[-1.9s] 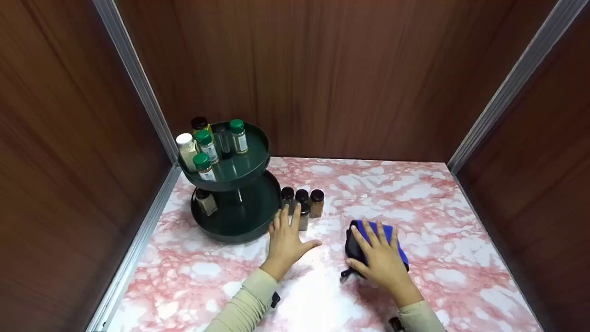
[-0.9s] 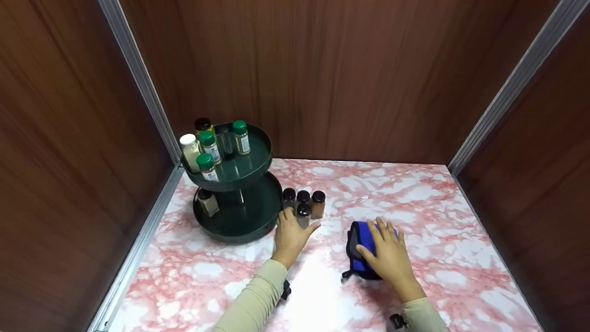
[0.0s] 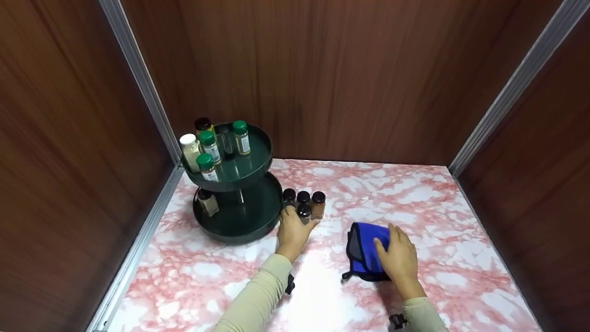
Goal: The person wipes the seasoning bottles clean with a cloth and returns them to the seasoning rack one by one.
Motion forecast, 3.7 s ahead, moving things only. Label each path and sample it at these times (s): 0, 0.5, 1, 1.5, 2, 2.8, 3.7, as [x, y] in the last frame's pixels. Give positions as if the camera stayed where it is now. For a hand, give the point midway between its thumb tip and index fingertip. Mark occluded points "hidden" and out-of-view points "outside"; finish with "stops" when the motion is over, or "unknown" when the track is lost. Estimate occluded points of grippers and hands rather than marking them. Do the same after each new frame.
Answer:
black-capped glass spice jar: [303, 216] [304, 215] [304, 216] [303, 216] [304, 218] [311, 227] [326, 250]
blue cloth with black trim: [371, 250] [371, 250] [371, 250] [373, 251] [374, 251] [382, 239] [374, 234]
left hand: [310, 211] [309, 211] [307, 211] [306, 213] [306, 217] [317, 226] [332, 247]
right hand: [388, 228] [394, 229] [398, 236] [398, 245] [396, 242] [395, 229] [385, 223]

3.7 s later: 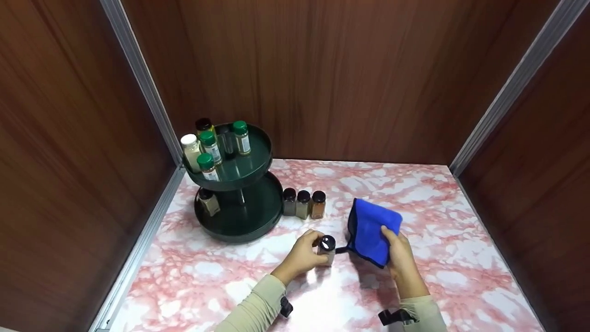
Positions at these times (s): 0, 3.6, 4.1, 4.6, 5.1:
blue cloth with black trim: [373, 232] [322, 246] [324, 238] [329, 249] [342, 250]
right hand: [385, 222] [332, 251] [328, 238] [336, 252] [352, 242]

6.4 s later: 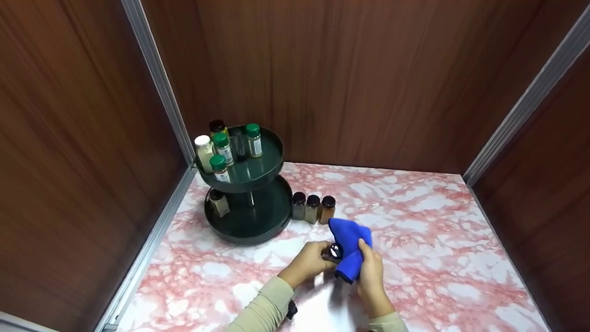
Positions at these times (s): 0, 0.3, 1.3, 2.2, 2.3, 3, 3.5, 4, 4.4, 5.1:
blue cloth with black trim: [350, 247] [348, 257] [353, 259] [355, 260] [355, 258] [358, 257] [356, 254] [346, 251] [352, 254] [353, 257]
right hand: [362, 236] [357, 247] [361, 247] [364, 250] [367, 249] [371, 248] [368, 243] [356, 242] [361, 243] [362, 245]

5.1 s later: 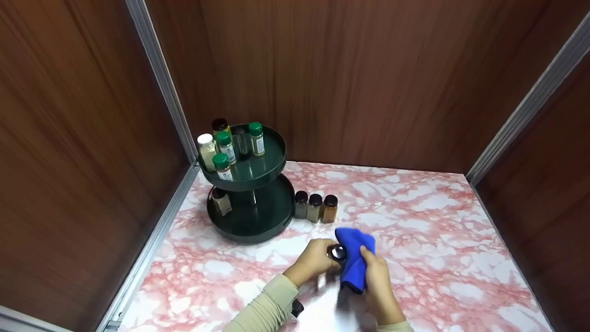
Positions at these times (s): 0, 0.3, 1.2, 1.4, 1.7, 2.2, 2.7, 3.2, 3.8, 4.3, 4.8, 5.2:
blue cloth with black trim: [355, 256] [350, 247] [348, 254] [351, 258] [358, 258] [364, 256] [362, 248] [355, 242] [347, 249] [353, 244] [354, 255] [350, 246]
right hand: [364, 244] [360, 240] [358, 244] [360, 249] [370, 248] [375, 246] [374, 238] [367, 233] [357, 243] [367, 235] [366, 243] [364, 238]

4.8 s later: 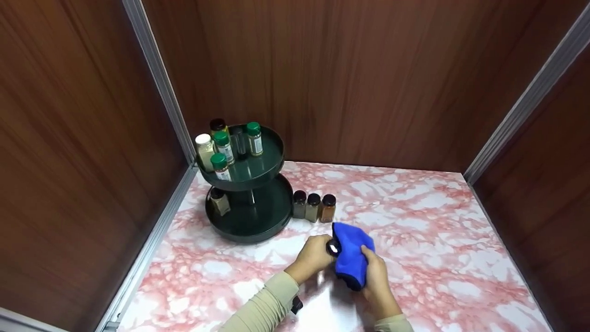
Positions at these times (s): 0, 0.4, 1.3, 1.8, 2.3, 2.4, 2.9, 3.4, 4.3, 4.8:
blue cloth with black trim: [352, 254] [349, 245] [348, 248] [357, 261] [366, 252] [366, 251] [360, 250] [353, 249] [348, 252] [343, 253]
right hand: [365, 242] [362, 237] [360, 240] [369, 249] [375, 244] [374, 243] [369, 243] [362, 240] [354, 241] [351, 243]

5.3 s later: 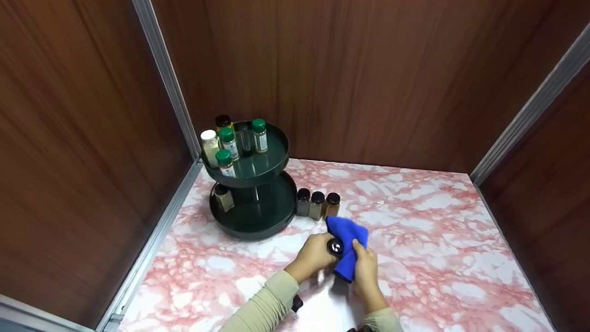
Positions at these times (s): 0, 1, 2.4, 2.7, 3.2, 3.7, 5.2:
black-capped glass spice jar: [335, 247] [335, 247] [338, 243] [331, 236] [336, 242] [329, 239] [327, 238]
left hand: [340, 250] [341, 251] [346, 237] [338, 230] [343, 235] [336, 234] [334, 233]
right hand: [357, 239] [355, 248] [361, 239] [365, 242] [363, 240] [370, 240] [369, 242]

